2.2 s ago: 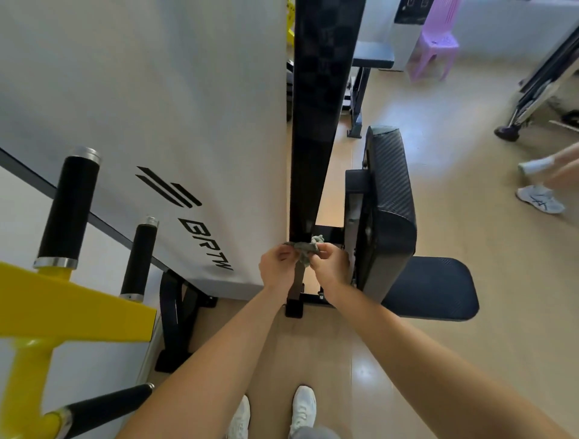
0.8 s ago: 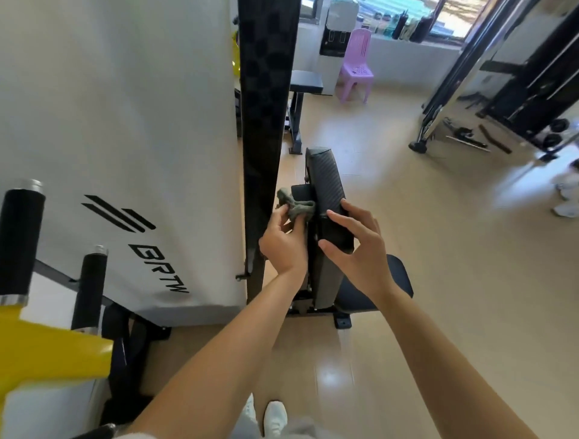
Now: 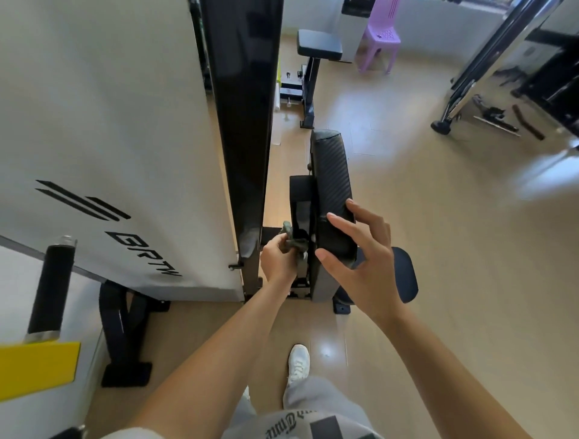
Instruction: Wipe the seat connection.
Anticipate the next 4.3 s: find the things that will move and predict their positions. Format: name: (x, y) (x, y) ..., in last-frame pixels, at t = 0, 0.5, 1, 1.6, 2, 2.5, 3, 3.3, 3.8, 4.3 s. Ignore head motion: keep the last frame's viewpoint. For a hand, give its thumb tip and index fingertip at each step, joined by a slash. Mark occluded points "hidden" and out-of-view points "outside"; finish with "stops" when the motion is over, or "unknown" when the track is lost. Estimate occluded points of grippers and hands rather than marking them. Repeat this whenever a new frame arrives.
grey-green cleaning cloth: (292, 241) (289, 203) (281, 244) (284, 241) (278, 266) (280, 245) (282, 253) (261, 283) (253, 265) (249, 244)
left hand: (299, 244)/(296, 236) (302, 222)/(282, 197) (278, 254)/(274, 236) (283, 263)/(286, 248) (275, 265)/(269, 269) (273, 249)/(277, 251) (275, 255)/(276, 256) (254, 284)/(256, 285) (251, 266)/(252, 267) (237, 246)/(240, 248)
right hand: (319, 250)/(331, 218) (320, 248)/(332, 218) (310, 237)/(325, 219) (314, 235)/(326, 219) (313, 234)/(326, 219) (314, 233)/(327, 219) (315, 234)/(327, 220) (316, 233)/(327, 219) (317, 234)/(326, 219) (282, 266)/(281, 264)

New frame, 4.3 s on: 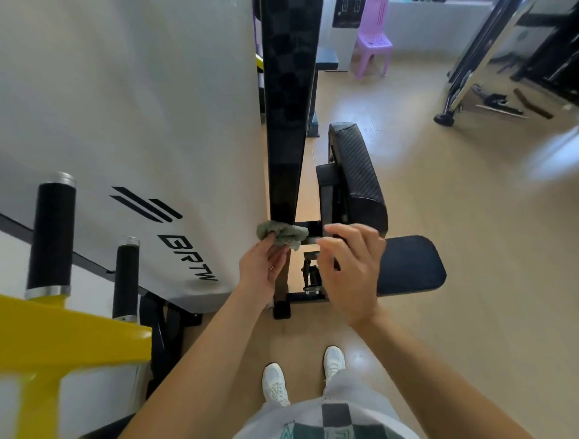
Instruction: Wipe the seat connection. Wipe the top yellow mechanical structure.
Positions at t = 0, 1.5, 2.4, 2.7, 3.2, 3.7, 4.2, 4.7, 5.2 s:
grey-green cleaning cloth: (283, 234) (287, 257) (285, 201) (297, 136) outside hidden hidden hidden hidden
left hand: (274, 236)/(276, 238) (251, 264)/(237, 238) (265, 196)/(266, 195) (262, 135)/(260, 138) outside unknown
right hand: (322, 240)/(320, 239) (280, 260)/(288, 252) (284, 208)/(296, 194) (304, 149)/(318, 121) outside unknown

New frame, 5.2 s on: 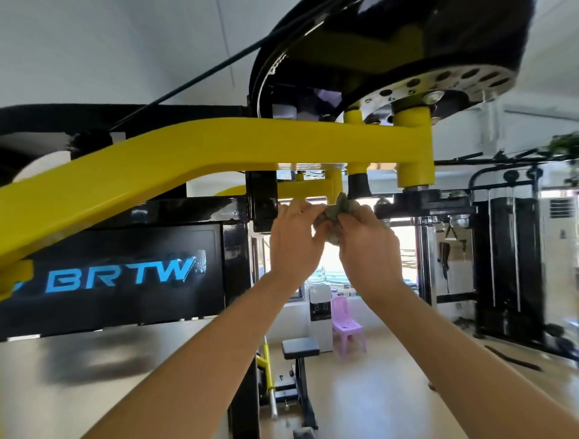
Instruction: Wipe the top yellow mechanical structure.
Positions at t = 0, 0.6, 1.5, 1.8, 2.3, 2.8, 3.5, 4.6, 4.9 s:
grey-green cleaning cloth: (337, 213) (434, 198) (374, 142) (409, 145) (436, 158) (460, 184) (457, 207) (423, 206) (415, 211)
left hand: (321, 220)/(327, 210) (410, 216)/(412, 211) (347, 136)/(354, 127) (394, 142)/(386, 133) (428, 157)/(423, 144) (449, 211)/(440, 219) (484, 184)/(469, 189) (446, 211)/(437, 193) (435, 213)/(429, 202)
right hand: (344, 239)/(343, 231) (435, 218)/(430, 214) (385, 138)/(384, 141) (426, 138)/(419, 144) (446, 163)/(438, 158) (479, 200)/(479, 200) (438, 194)/(447, 205) (409, 219)/(404, 211) (401, 219)/(397, 217)

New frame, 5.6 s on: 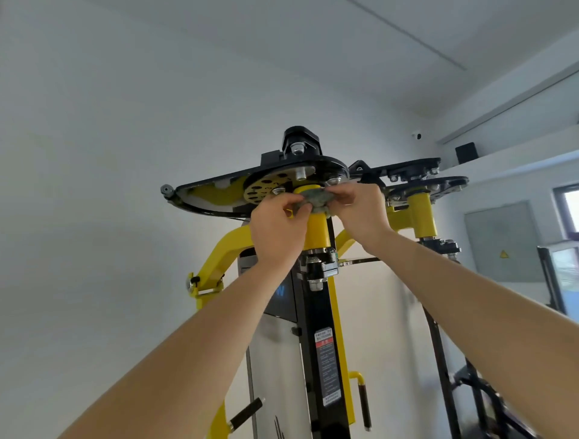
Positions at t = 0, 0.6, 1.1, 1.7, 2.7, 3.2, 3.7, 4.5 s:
grey-green cleaning cloth: (316, 198) (309, 225) (193, 178) (288, 149) (290, 158) (226, 165) (221, 173) (226, 208)
left hand: (308, 201)/(306, 198) (307, 227)/(311, 220) (186, 177)/(177, 175) (291, 137)/(272, 139) (263, 152)/(275, 160) (240, 177)/(234, 157) (213, 178)/(210, 179) (222, 200)/(215, 202)
right hand: (335, 204)/(325, 189) (318, 233)/(310, 223) (303, 162)/(301, 145) (310, 157)/(314, 113) (319, 161)/(295, 153) (251, 169)/(226, 171) (269, 172)/(255, 168) (271, 166)/(254, 157)

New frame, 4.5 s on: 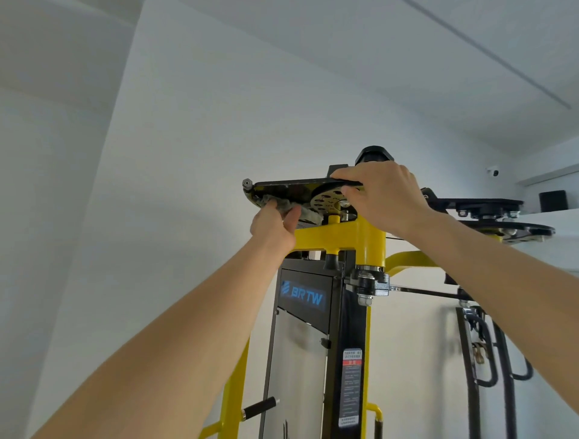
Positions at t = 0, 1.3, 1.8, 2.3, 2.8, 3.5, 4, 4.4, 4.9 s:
grey-green cleaning cloth: (291, 209) (291, 217) (295, 216) (294, 200) (337, 212) (285, 187) (379, 243) (419, 237) (394, 272)
left hand: (290, 201)/(282, 202) (287, 213)/(289, 219) (292, 208)/(294, 208) (297, 190)/(299, 198) (335, 201)/(335, 207) (294, 176)/(290, 179) (397, 244)/(390, 241) (390, 263)/(381, 244) (380, 280)/(376, 266)
right hand: (346, 179)/(331, 168) (349, 180)/(332, 174) (345, 181)/(331, 170) (351, 184)/(335, 171) (375, 179)/(356, 165) (380, 181)/(359, 165) (385, 259)/(379, 230) (427, 241)/(428, 231) (400, 279)/(388, 271)

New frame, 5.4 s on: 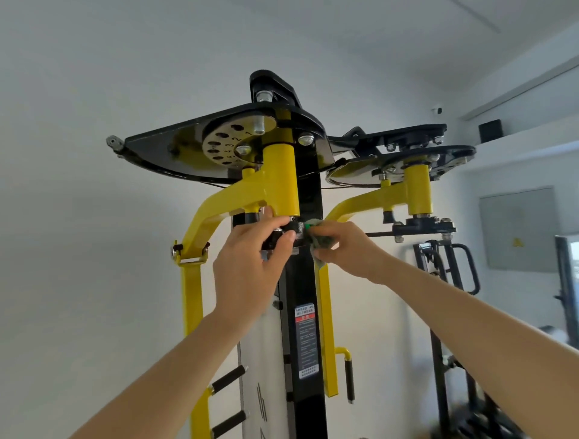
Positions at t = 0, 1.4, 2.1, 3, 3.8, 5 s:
grey-green cleaning cloth: (319, 239) (331, 233) (319, 233) (313, 234) (406, 228) (429, 184)
left hand: (288, 230)/(283, 218) (288, 234)/(286, 217) (310, 244)/(299, 212) (308, 244)/(298, 211) (410, 236)/(399, 226) (429, 180)/(428, 178)
right hand: (315, 252)/(302, 240) (338, 249)/(324, 235) (331, 246)/(320, 243) (318, 241)/(305, 239) (410, 231)/(404, 227) (442, 181)/(434, 175)

